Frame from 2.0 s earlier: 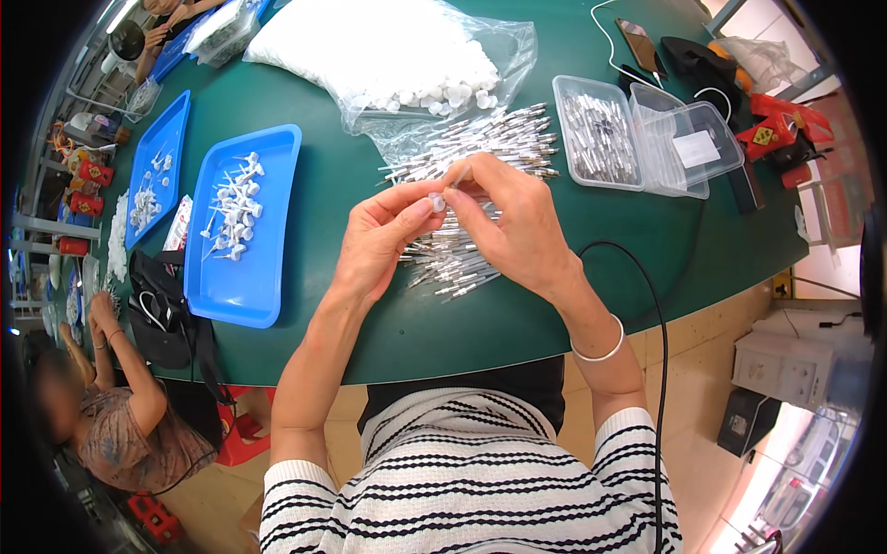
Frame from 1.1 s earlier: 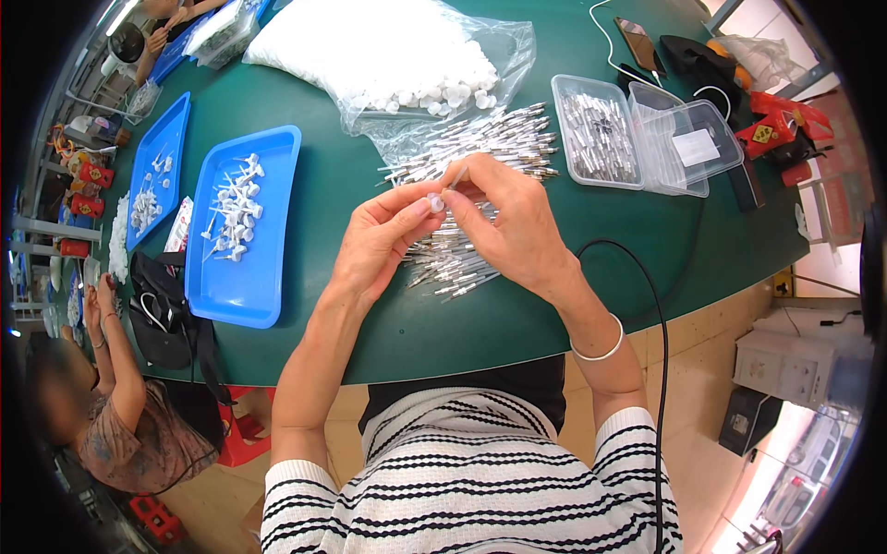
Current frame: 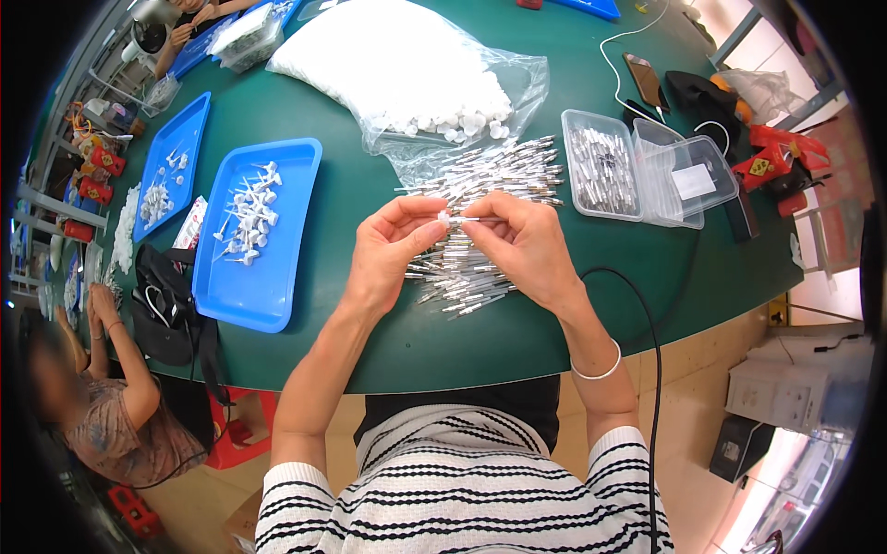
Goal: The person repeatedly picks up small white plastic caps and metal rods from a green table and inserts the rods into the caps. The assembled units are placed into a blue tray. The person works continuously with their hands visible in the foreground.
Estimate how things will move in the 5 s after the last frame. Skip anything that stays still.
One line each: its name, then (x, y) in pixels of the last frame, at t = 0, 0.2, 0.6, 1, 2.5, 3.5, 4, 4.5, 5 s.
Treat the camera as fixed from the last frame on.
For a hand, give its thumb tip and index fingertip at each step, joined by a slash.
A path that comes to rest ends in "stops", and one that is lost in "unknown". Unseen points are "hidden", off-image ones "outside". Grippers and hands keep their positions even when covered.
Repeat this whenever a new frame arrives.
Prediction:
left hand: (440, 225)/(440, 206) (442, 231)/(441, 210) (440, 228)/(439, 202) (433, 225)/(431, 200) (429, 227)/(446, 210) (432, 227)/(431, 216) (427, 224)/(424, 217) (433, 222)/(428, 225) (434, 227)/(431, 227)
right hand: (471, 228)/(473, 222) (470, 227)/(473, 221) (461, 225)/(463, 221) (454, 231)/(460, 230) (455, 230)/(441, 230) (459, 228)/(454, 218) (453, 230)/(456, 217) (456, 233)/(458, 221) (457, 231)/(463, 222)

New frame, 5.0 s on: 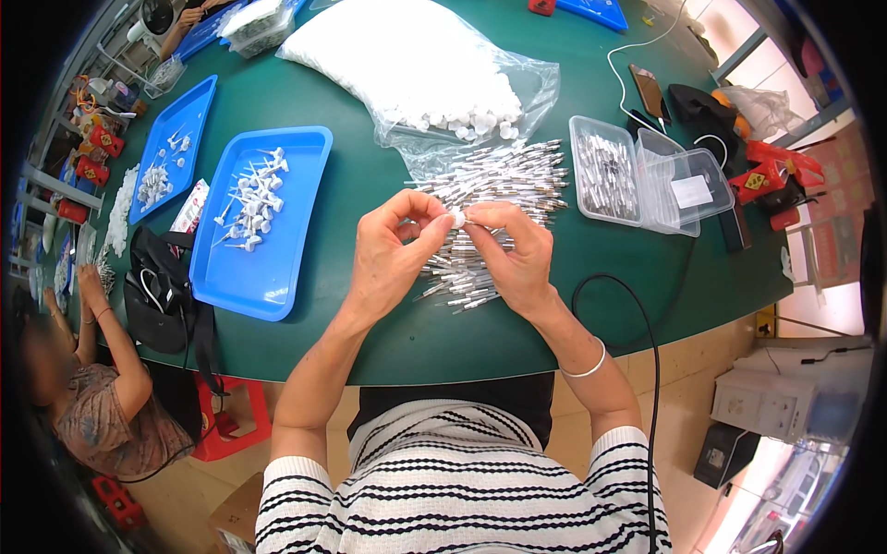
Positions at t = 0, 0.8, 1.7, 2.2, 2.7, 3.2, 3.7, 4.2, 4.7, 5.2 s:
white plastic cap: (457, 217) (458, 216) (455, 224) (454, 223) (454, 228) (456, 224) (463, 218) (343, 171) hidden hidden
left hand: (447, 220)/(443, 220) (445, 216)/(446, 215) (448, 213)/(441, 209) (445, 216)/(443, 213) (444, 217)/(444, 221) (442, 210)/(446, 218) (442, 208)/(453, 214) (328, 170)/(328, 170) (388, 231)/(388, 220) (452, 148)/(452, 141)
right hand: (468, 226)/(475, 217) (464, 231)/(467, 218) (463, 234)/(461, 222) (462, 235)/(459, 222) (467, 235)/(461, 228) (469, 233)/(463, 224) (475, 226)/(468, 219) (550, 188)/(545, 171) (538, 289)/(538, 290) (552, 289)/(555, 289)

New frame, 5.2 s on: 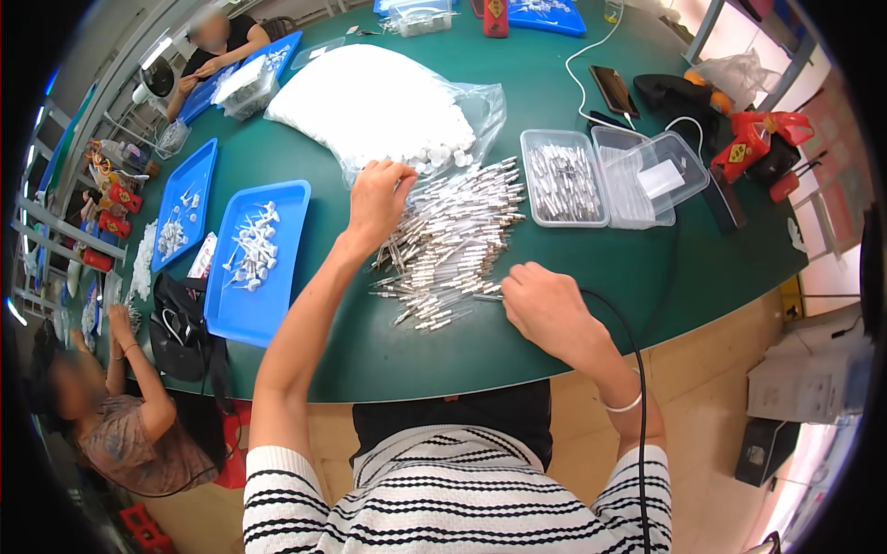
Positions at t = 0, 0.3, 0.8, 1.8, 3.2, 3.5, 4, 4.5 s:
white plastic cap: hidden (428, 165) (419, 229) (402, 238) (410, 247) stops
thin metal rod with white sleeve: (488, 296) (523, 247) (466, 193) (435, 226) (437, 231) stops
left hand: (413, 183)/(412, 177) (424, 171)/(419, 165) (417, 236)/(412, 224) (400, 246)/(408, 221) (397, 241)/(416, 237) stops
right hand: (517, 302)/(519, 301) (524, 267)/(528, 263) (454, 201)/(451, 203) (426, 235)/(421, 224) (422, 240)/(427, 234) (417, 244)/(423, 235) stops

